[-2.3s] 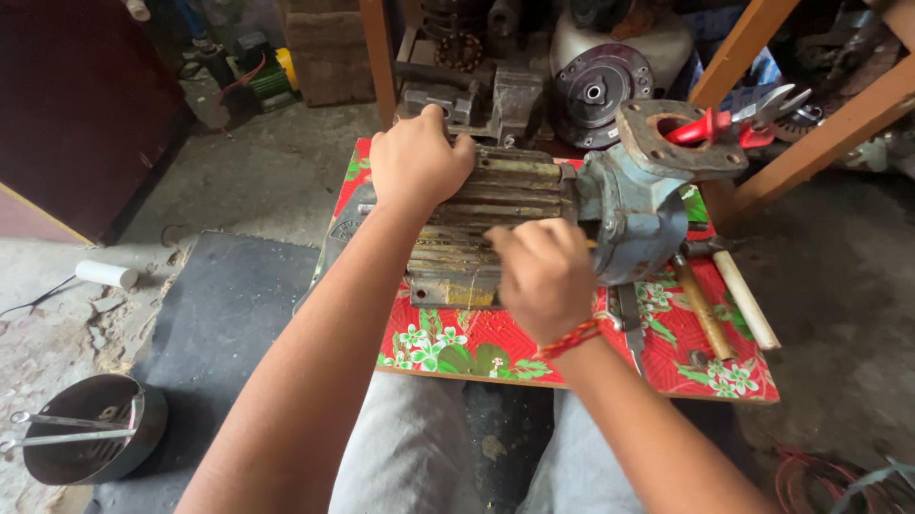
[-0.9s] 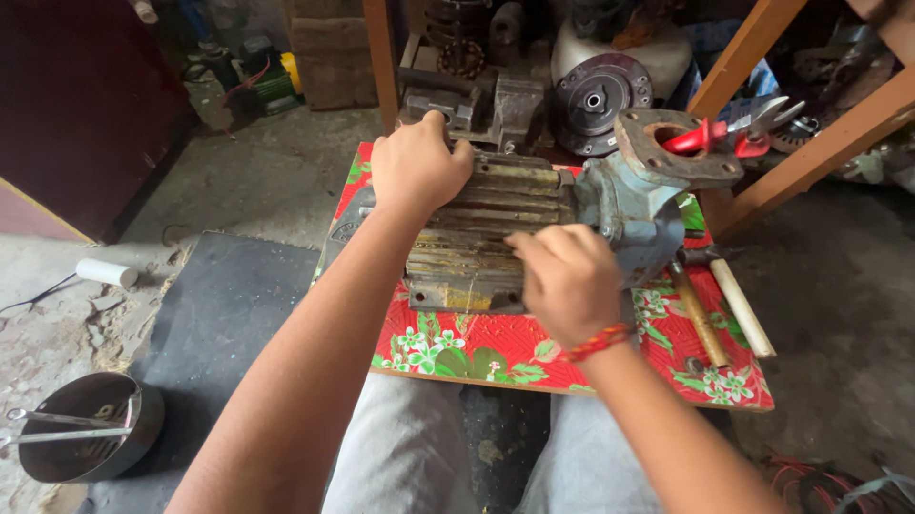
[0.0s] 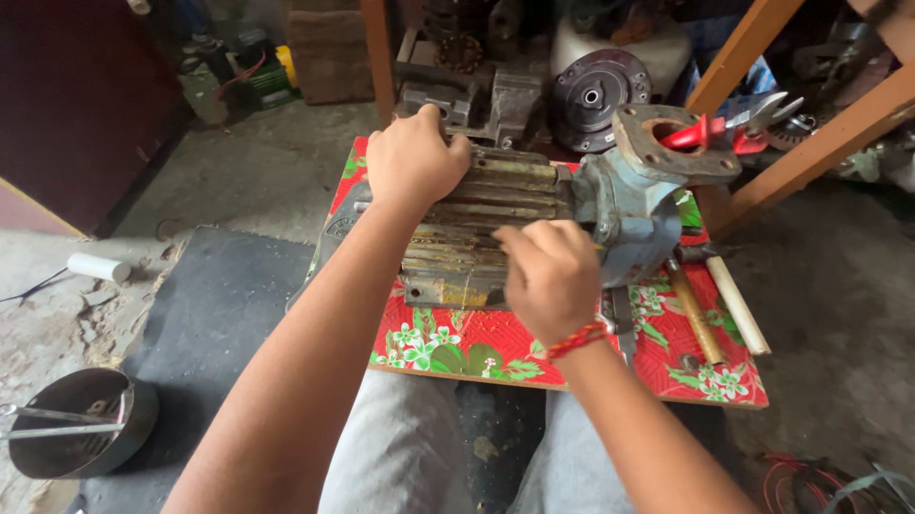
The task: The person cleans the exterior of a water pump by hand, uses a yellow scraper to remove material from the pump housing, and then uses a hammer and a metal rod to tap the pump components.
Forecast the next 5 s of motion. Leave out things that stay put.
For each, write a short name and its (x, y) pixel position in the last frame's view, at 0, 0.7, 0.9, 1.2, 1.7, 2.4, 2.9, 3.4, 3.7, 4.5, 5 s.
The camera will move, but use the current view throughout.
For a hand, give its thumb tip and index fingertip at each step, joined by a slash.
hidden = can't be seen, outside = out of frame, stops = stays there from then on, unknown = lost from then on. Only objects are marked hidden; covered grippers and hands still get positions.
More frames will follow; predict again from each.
yellow-handled metal scraper blade: (589, 244) hidden hidden hidden hidden (459, 255) (470, 252) (480, 249) (487, 248) (466, 245) hidden
right hand: (511, 246)/(499, 235) (512, 247)/(497, 233) (443, 239)/(435, 232) (457, 240)/(453, 236) (429, 247)/(419, 240) (486, 273)/(454, 257) (497, 258)/(481, 246) (452, 259)/(429, 248) (505, 264)/(485, 253) (487, 260)/(464, 247) (509, 262)/(495, 250)

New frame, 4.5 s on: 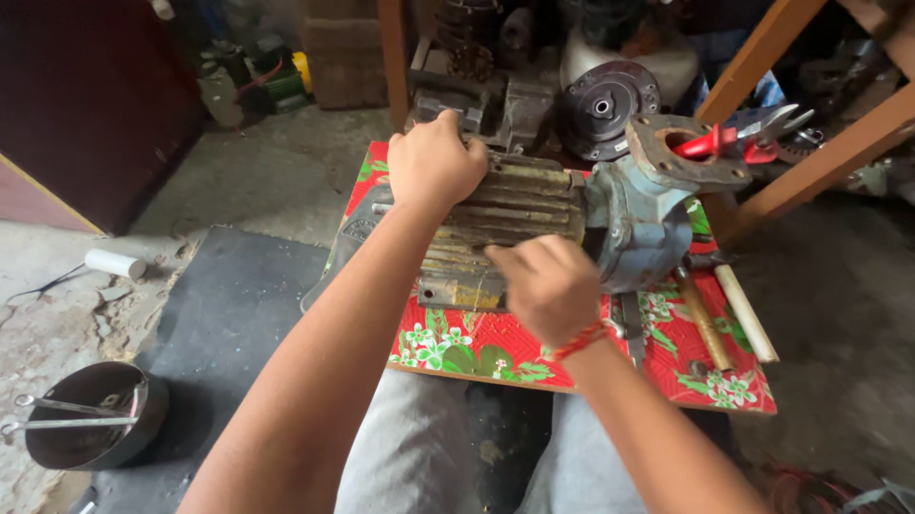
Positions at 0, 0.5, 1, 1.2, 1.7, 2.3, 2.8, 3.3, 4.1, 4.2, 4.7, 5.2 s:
yellow-handled metal scraper blade: (489, 247) hidden hidden hidden (608, 265) (588, 278) (603, 262) (597, 255) (585, 257) (556, 257) (572, 259) (590, 260)
right hand: (509, 263)/(487, 249) (531, 266)/(517, 253) (479, 263)/(460, 252) (473, 259)/(458, 248) (530, 266)/(519, 250) (601, 282)/(598, 273) (611, 283)/(571, 254) (603, 269)/(566, 254) (588, 273)/(545, 253) (566, 270)/(520, 251) (602, 279)/(567, 255) (593, 277)/(557, 254)

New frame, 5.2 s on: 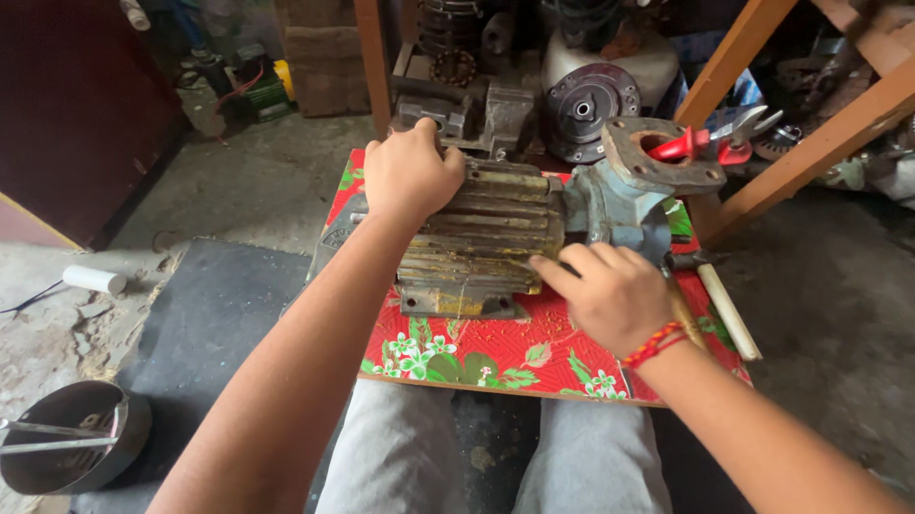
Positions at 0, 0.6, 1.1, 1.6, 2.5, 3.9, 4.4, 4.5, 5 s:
yellow-handled metal scraper blade: (566, 267) (558, 267) hidden hidden hidden (464, 218) (510, 355) (510, 355) (487, 305)
left hand: (449, 154)/(432, 154) (452, 153)/(434, 155) (451, 153)/(432, 154) (452, 153)/(432, 154) (448, 154)/(426, 146) (496, 257)/(497, 246) (479, 191)/(472, 179) (509, 279)/(517, 261) (478, 388)/(493, 368)
right hand: (570, 284)/(534, 261) (581, 274)/(572, 269) (578, 279)/(564, 272) (575, 277)/(565, 276) (561, 281)/(551, 277) (601, 85)/(612, 56) (577, 147)/(602, 139) (578, 145)/(601, 140) (579, 136)/(602, 136)

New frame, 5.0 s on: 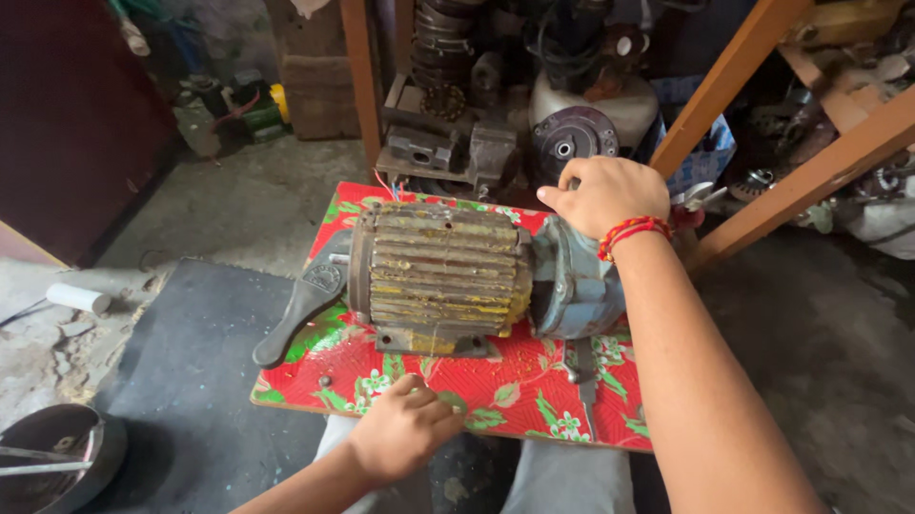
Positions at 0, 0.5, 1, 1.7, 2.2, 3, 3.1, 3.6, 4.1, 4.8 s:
yellow-handled metal scraper blade: (445, 364) (428, 318) (434, 311) (444, 304) (433, 309) hidden hidden hidden (436, 308) hidden
left hand: (442, 440)/(458, 419) (428, 325)/(406, 335) (437, 328)/(397, 328) (402, 322)/(400, 311) (392, 320)/(384, 313) (389, 324)/(387, 313) (392, 325)/(390, 317) (402, 333)/(399, 320) (394, 330)/(413, 295) (390, 333)/(386, 319)
right hand: (543, 195)/(566, 195) (539, 199)/(563, 201) (544, 198)/(564, 201) (544, 197)/(566, 196) (543, 199)/(564, 202) (548, 199)/(569, 199) (545, 199)/(566, 198) (550, 199)/(570, 200) (515, 219)/(507, 219) (475, 231)/(477, 225)

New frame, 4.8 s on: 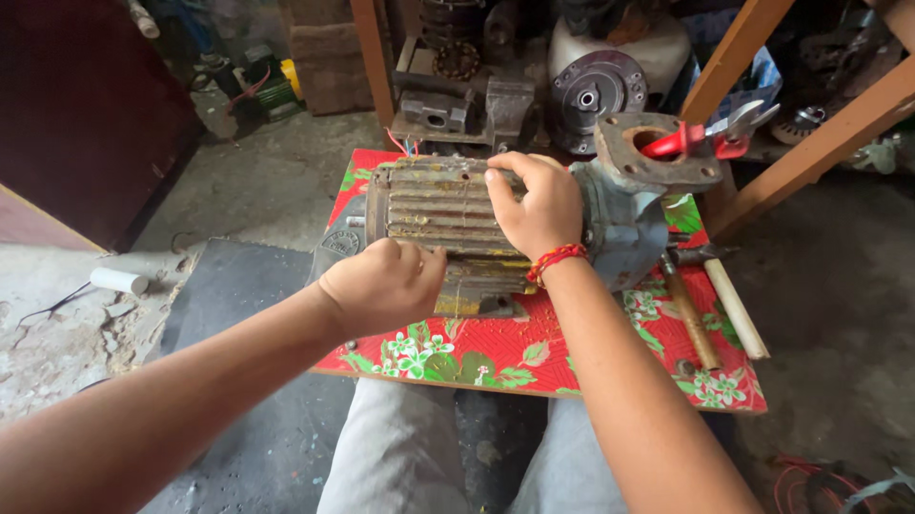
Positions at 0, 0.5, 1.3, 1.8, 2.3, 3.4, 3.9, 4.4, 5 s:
yellow-handled metal scraper blade: hidden hidden (462, 258) hidden hidden (512, 225) (490, 230) (525, 234) (509, 229)
left hand: (412, 283)/(407, 269) (414, 291)/(406, 285) (428, 289)/(418, 281) (439, 308)/(432, 301) (442, 275)/(460, 258) (452, 266)/(454, 247) (452, 266)/(452, 249) (444, 272)/(459, 243) (455, 264)/(453, 248)
right hand: (491, 172)/(494, 166) (473, 195)/(489, 168) (470, 250)/(481, 168) (469, 250)/(480, 168) (472, 289)/(464, 253) (474, 247)/(478, 238) (466, 250)/(465, 239) (484, 250)/(489, 239) (472, 248)/(472, 243)

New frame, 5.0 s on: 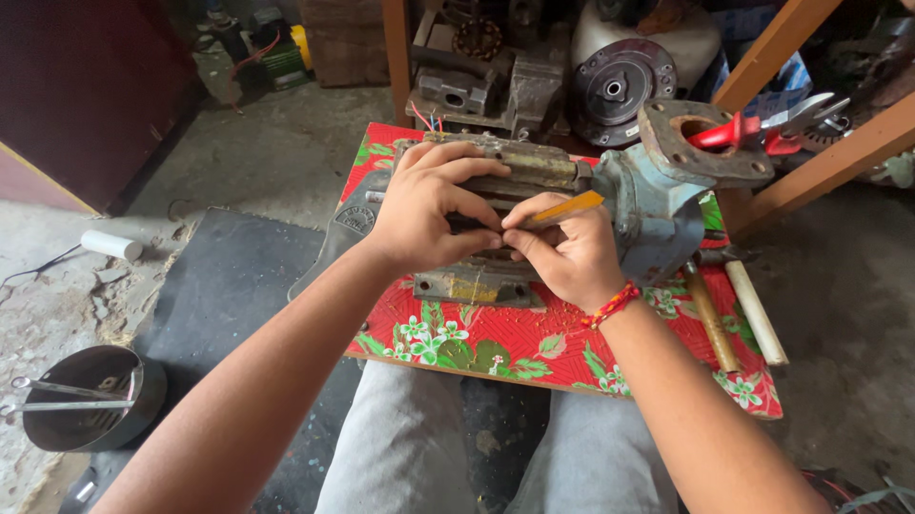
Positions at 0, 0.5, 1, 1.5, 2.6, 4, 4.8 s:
yellow-handled metal scraper blade: (552, 214) (552, 219) (564, 238) (598, 253) (613, 296) (588, 249) (565, 182)
left hand: (492, 247)/(492, 229) (490, 248)/(493, 231) (476, 248)/(504, 217) (470, 167)/(470, 142) (461, 167)/(457, 138) stops
right hand: (510, 231)/(511, 226) (509, 234)/(512, 231) (512, 240)/(517, 236) (551, 246)/(565, 242) (563, 261)/(566, 267) (546, 239)/(552, 239) (543, 219)/(548, 206)

